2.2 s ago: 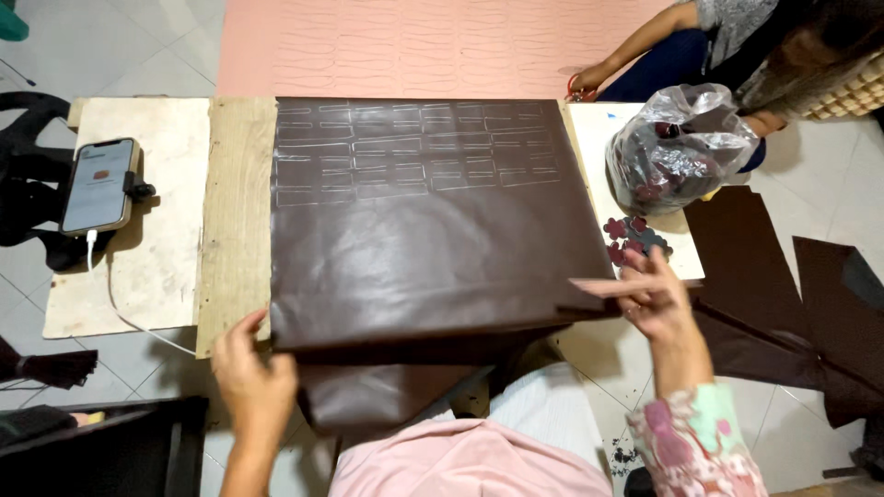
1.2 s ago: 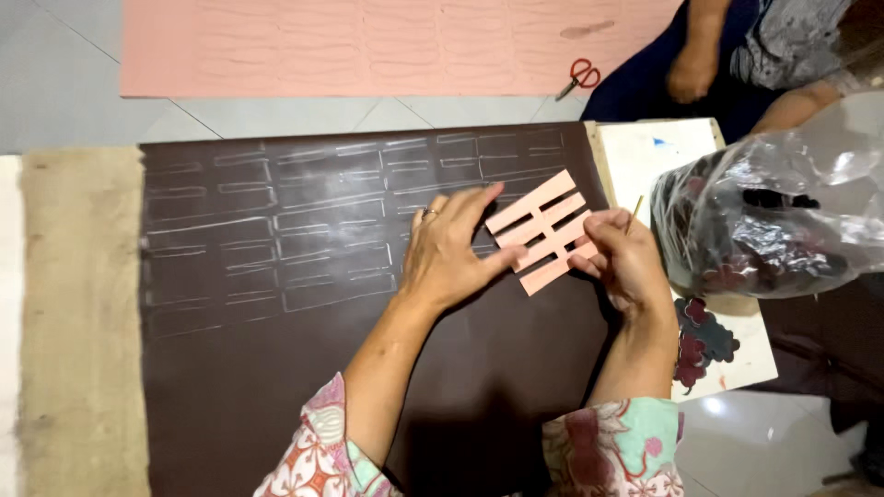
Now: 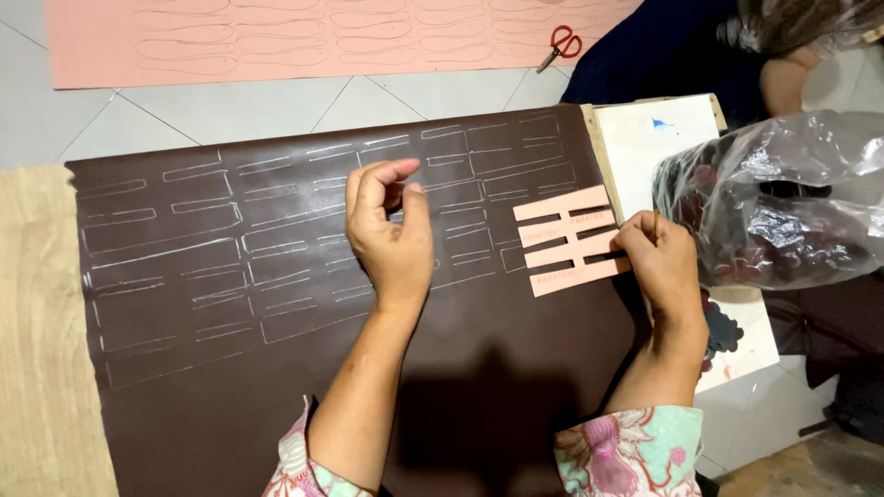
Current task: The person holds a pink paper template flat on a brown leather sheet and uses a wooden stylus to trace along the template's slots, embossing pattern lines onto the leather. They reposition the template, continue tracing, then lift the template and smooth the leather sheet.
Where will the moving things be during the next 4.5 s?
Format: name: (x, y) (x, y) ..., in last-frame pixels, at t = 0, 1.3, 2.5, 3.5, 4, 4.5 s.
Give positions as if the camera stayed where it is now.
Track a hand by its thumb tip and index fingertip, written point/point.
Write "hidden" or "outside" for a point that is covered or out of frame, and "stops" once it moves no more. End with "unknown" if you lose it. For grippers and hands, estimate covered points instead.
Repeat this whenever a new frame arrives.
pink slotted paper template: (570, 240) (534, 217) (535, 215) (538, 214) (535, 217) (535, 225)
left hand: (413, 186)/(414, 167) (516, 275)/(484, 189) (517, 274)/(490, 191) (515, 273)/(490, 186) (511, 273)/(495, 197) (515, 283)/(503, 204)
right hand: (624, 233)/(619, 242) (589, 213)/(598, 226) (575, 206)/(588, 197) stops

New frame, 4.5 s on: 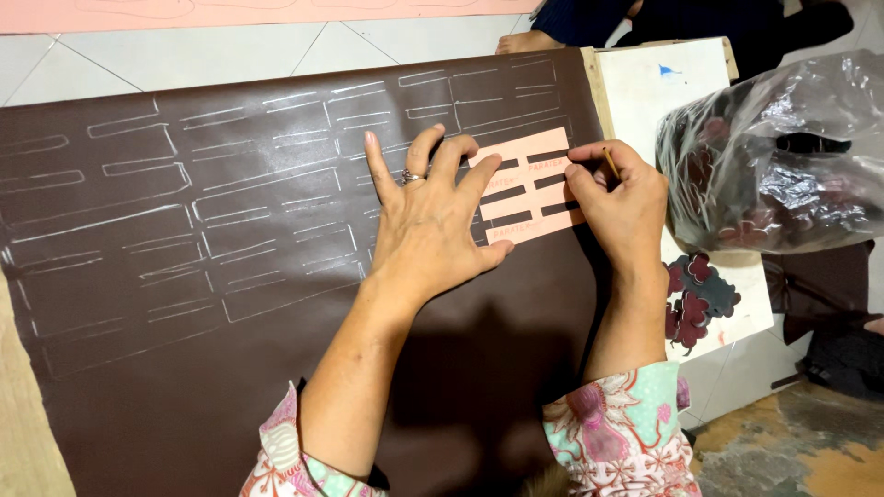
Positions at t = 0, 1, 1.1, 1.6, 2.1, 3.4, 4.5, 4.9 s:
thin wooden stylus: (610, 166) (682, 180) (690, 181) (677, 172) (670, 169) (599, 145) (549, 192) (552, 189)
left hand: (507, 250)/(494, 163) (512, 241)/(494, 172) (512, 241)/(492, 174) (511, 244)/(503, 172) (515, 240)/(512, 175) (507, 232)/(498, 177) (502, 223)/(503, 183) (502, 222)/(502, 182)
right hand: (574, 167)/(579, 156) (663, 146)/(649, 127) (691, 148)/(670, 127) (719, 144)/(641, 153) (707, 139)/(640, 150) (560, 158)/(571, 142) (515, 198)/(524, 202) (518, 195)/(528, 197)

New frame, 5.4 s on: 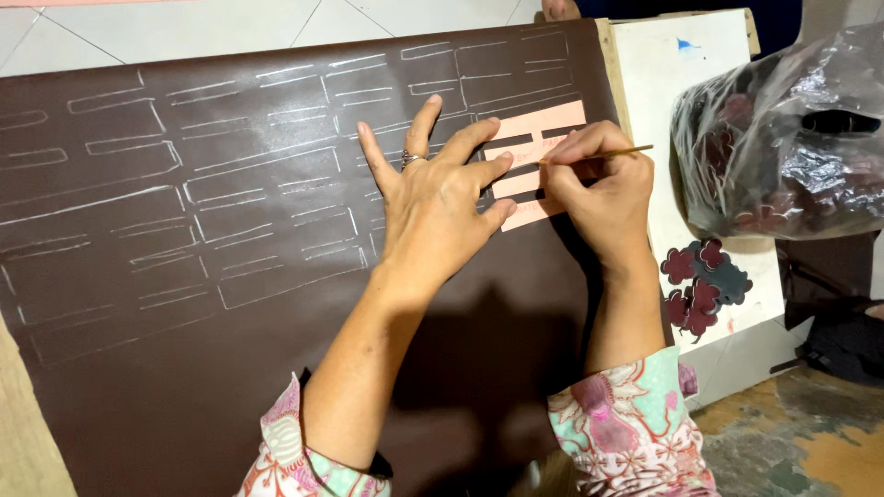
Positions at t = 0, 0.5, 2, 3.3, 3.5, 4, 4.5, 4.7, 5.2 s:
pink slotted paper template: (536, 164) (535, 163) (506, 154) (362, 89) (323, 78) (334, 127) (446, 114) (460, 115) (437, 160)
thin wooden stylus: (597, 156) (564, 163) (706, 134) (706, 139) (703, 142) (694, 139) (692, 136) (667, 137) (577, 252)
left hand: (511, 208)/(509, 167) (508, 206)/(509, 165) (497, 202)/(455, 132) (302, 72)/(327, 78) (285, 79)/(323, 84) (293, 77)/(338, 87) (378, 85)/(398, 87) (393, 77)/(407, 73) (374, 81)/(397, 87)
right hand: (551, 164)/(560, 162) (522, 179)/(530, 175) (673, 107)/(692, 109) (701, 108)/(685, 98) (710, 112)/(687, 96) (687, 111)/(674, 90) (683, 111)/(671, 90) (652, 106)/(637, 89) (579, 141)/(558, 127)

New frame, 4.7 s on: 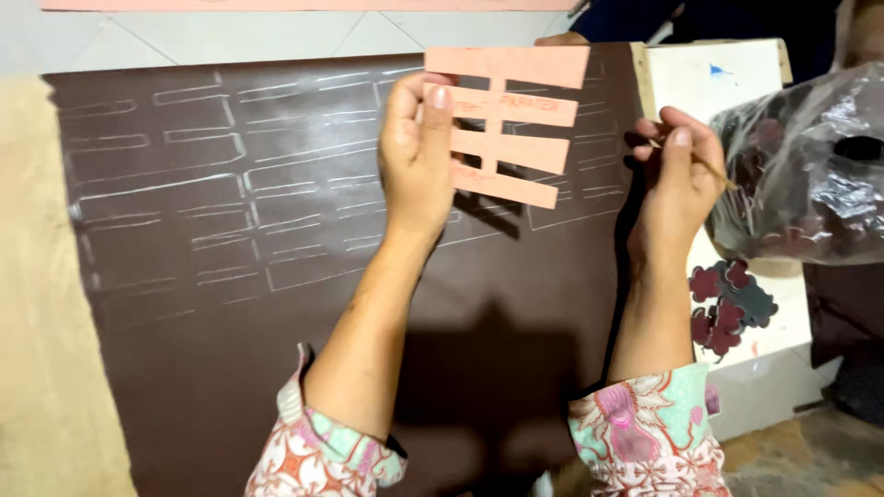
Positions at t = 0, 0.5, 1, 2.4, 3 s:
pink slotted paper template: (497, 124) (475, 164) outside (318, 445) (311, 314)
thin wooden stylus: (695, 156) (600, 262) (515, 357) (560, 314) (563, 311)
large brown leather sheet: (352, 273) (352, 273) (352, 273) (489, 305) (475, 292)
left hand: (439, 86)/(451, 84) (425, 88)/(443, 95) (283, 488)/(307, 494) (248, 439)/(264, 397) (288, 268)/(272, 231)
right hand: (681, 126)/(667, 110) (608, 155)/(589, 141) (482, 348)/(505, 303) (519, 296)/(551, 244) (529, 295)/(558, 247)

